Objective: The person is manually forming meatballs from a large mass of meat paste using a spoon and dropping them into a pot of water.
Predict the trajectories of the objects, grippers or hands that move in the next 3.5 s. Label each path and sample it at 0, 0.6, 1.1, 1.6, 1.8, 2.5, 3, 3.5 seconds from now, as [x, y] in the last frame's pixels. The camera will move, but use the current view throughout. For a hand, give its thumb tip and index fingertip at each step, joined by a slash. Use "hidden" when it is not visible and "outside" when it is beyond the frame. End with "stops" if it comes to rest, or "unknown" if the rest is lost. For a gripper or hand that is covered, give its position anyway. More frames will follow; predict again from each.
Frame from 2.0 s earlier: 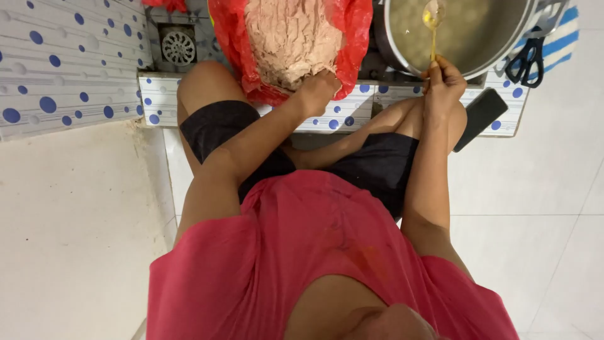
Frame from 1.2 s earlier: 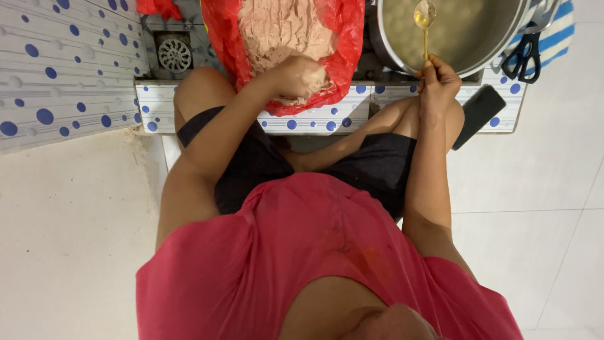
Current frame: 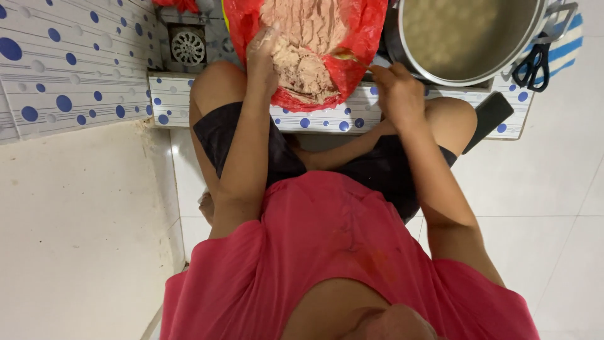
gold spoon: [357, 61] [360, 61] [360, 62] [347, 63] [351, 65] [346, 25] [309, 23] [318, 26]
handful of meat paste: [269, 43] [287, 48] [304, 47] [288, 42] [272, 38] [284, 43] [293, 48] [295, 48]
left hand: [277, 26]/[278, 27] [305, 46]/[297, 49] [304, 57]/[310, 63] [307, 51]/[298, 58] [286, 37]/[284, 51] [304, 47]/[302, 41] [313, 55]/[312, 49] [318, 55]/[314, 51]
right hand: [378, 77]/[372, 65] [383, 78]/[380, 68] [384, 82]/[379, 71] [369, 82]/[364, 69] [373, 84]/[369, 73] [340, 47]/[338, 47] [318, 43]/[318, 47] [316, 46]/[324, 45]

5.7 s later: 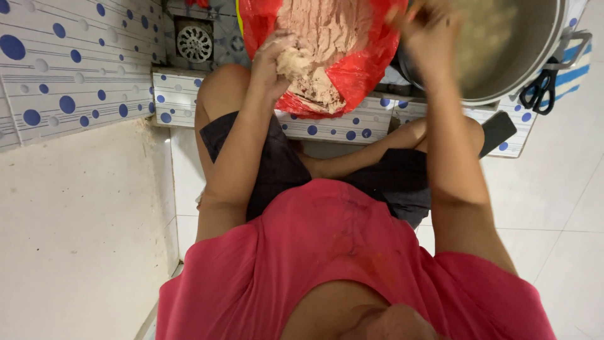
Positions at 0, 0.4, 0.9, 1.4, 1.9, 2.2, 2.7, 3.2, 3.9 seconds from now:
gold spoon: hidden [326, 47] [330, 49] [370, 64] [425, 70] [414, 67] [445, 55] [510, 67] [500, 58]
red plastic bag: hidden [324, 57] [321, 57] [322, 58] [333, 59] [337, 62] [331, 66] stops
handful of meat paste: [293, 61] [284, 63] [291, 55] [292, 59] [300, 50] [314, 47] [322, 47] [338, 54] [336, 55]
left hand: [292, 45]/[290, 33] [288, 49]/[282, 38] [300, 40]/[285, 32] [315, 56]/[306, 54] [312, 43]/[312, 35] [335, 47]/[333, 38] [346, 58]/[338, 43] [368, 59]/[363, 44] [360, 46]/[361, 48]

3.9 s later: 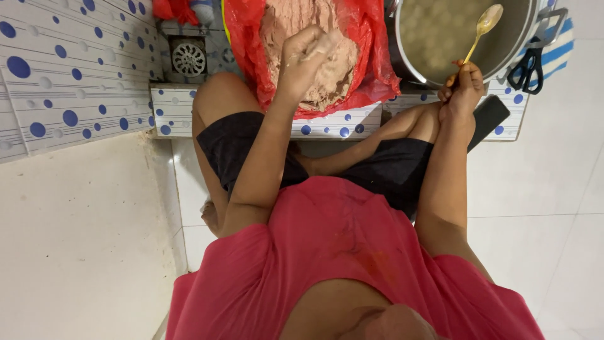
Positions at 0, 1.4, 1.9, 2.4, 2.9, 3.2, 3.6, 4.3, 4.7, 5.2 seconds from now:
gold spoon: [477, 40] [475, 39] [475, 40] [474, 38] [395, 37] [348, 44] [335, 47] [340, 75] [440, 35] [456, 37]
handful of meat paste: [311, 47] [305, 52] [309, 51] [304, 52] [313, 48] [310, 54] [303, 55] [306, 59] [315, 51] [316, 52]
raw meatball: hidden [306, 49] [306, 49] [306, 50] [313, 47] [313, 50] [305, 48] [316, 57] [429, 19] hidden
left hand: [332, 36]/[335, 39] [338, 53]/[320, 51] [337, 46]/[324, 55] [336, 53]/[317, 56] [343, 53]/[333, 38] [340, 55]/[332, 40] [336, 53]/[330, 43] [329, 59]/[327, 53] [319, 55]/[313, 59] [331, 50]/[313, 57]
right hand: [466, 63]/[459, 65] [465, 62]/[457, 67] [465, 62]/[456, 66] [465, 62]/[457, 66] [415, 60]/[409, 56] [381, 70]/[379, 64] [365, 69]/[364, 68] [362, 86]/[362, 87] [450, 53]/[447, 53] [463, 49]/[458, 45]

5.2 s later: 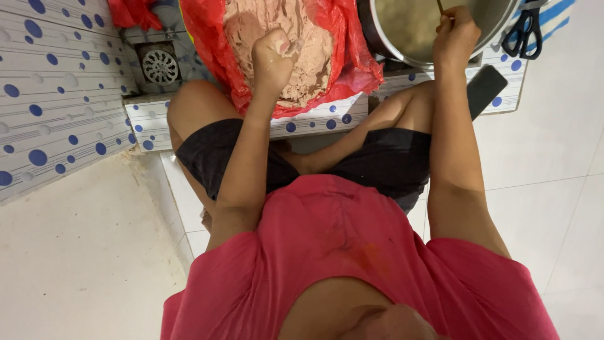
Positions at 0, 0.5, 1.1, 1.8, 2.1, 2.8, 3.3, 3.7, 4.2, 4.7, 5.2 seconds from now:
gold spoon: [440, 7] [337, 68] [326, 75] [322, 73] [342, 61] [429, 22] [438, 15] stops
handful of meat paste: [284, 47] [259, 42] [293, 55] [289, 52] [258, 47] [259, 40] [266, 44] [263, 46] [271, 48] stops
raw meatball: hidden hidden hidden hidden hidden [259, 37] [266, 42] [264, 42] [272, 46] stops
left hand: [300, 42]/[281, 53] [291, 41]/[262, 26] [315, 54]/[306, 31] [312, 46]/[287, 19] [265, 32]/[265, 24] [285, 36]/[272, 35] [291, 42]/[283, 35] [297, 45]/[280, 45] [301, 49]/[289, 36] [293, 46]/[280, 40] [304, 52]/[286, 42]
right hand: [448, 19]/[442, 15] [364, 85]/[357, 78] [344, 84]/[340, 87] [341, 85]/[338, 85] [370, 79]/[364, 73] [437, 45]/[433, 44] [442, 38]/[438, 39] stops

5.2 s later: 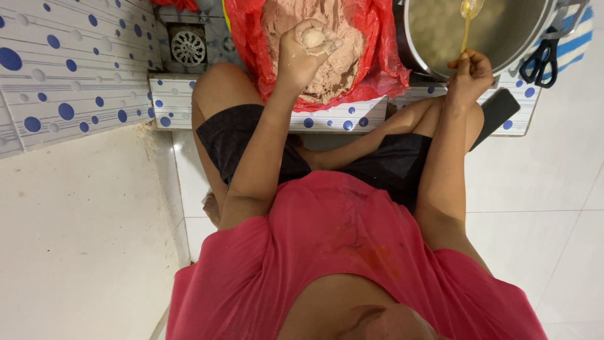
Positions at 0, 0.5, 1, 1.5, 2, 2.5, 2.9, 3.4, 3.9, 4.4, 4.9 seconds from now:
gold spoon: [467, 28] [467, 26] [467, 26] [468, 26] [468, 25] [462, 21] [371, 35] [334, 38] [333, 58] [434, 28] [460, 21]
raw meatball: [312, 38] [312, 38] [312, 39] [314, 39] [316, 39] [316, 40] [316, 40] [307, 39] [315, 45] [422, 4] hidden
left hand: [342, 45]/[327, 33] [328, 32]/[320, 47] [342, 45]/[326, 40] [332, 33]/[328, 44] [345, 46]/[329, 39] [329, 30]/[327, 49] [346, 49]/[334, 31] [340, 47]/[331, 41] [322, 55]/[326, 44] [322, 44]/[314, 52] [324, 42]/[306, 52]
right hand: [468, 53]/[464, 54] [467, 53]/[463, 54] [468, 53]/[464, 54] [467, 53]/[464, 54] [468, 52]/[464, 53] [466, 50]/[463, 50] [396, 64]/[392, 55] [367, 65]/[359, 59] [358, 82]/[354, 78] [446, 54]/[442, 49] [475, 43]/[467, 31]

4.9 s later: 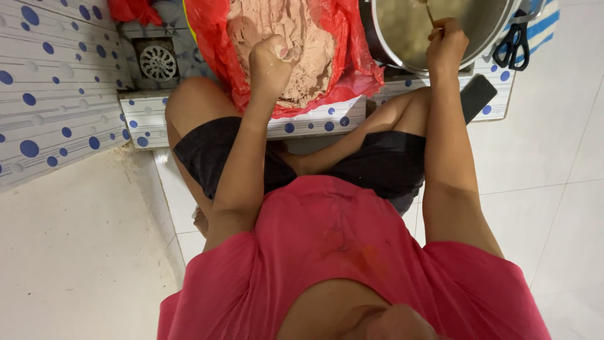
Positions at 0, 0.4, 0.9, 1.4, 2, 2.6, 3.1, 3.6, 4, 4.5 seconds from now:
gold spoon: [429, 13] [412, 21] hidden hidden hidden [439, 29] [411, 36] [330, 86] [342, 74] [431, 40]
handful of meat paste: [284, 53] [284, 53] [280, 51] [279, 52] [281, 52] [280, 52] [264, 44] [291, 58] [274, 49] [267, 49]
left hand: [294, 48]/[276, 61] [296, 48]/[278, 60] [291, 47]/[270, 59] [292, 48]/[273, 60] [295, 48]/[277, 60] [297, 48]/[277, 60] [293, 42]/[272, 48] [304, 55]/[307, 41] [282, 31]/[285, 34] [298, 50]/[283, 52]
right hand: [446, 34]/[437, 23] [431, 36]/[425, 29] [465, 28]/[461, 19] [461, 43]/[464, 40] [513, 18]/[509, 12] [457, 55]/[454, 37] [418, 60]/[415, 55] [353, 94]/[345, 97] [368, 87]/[360, 86] [434, 61]/[429, 58]

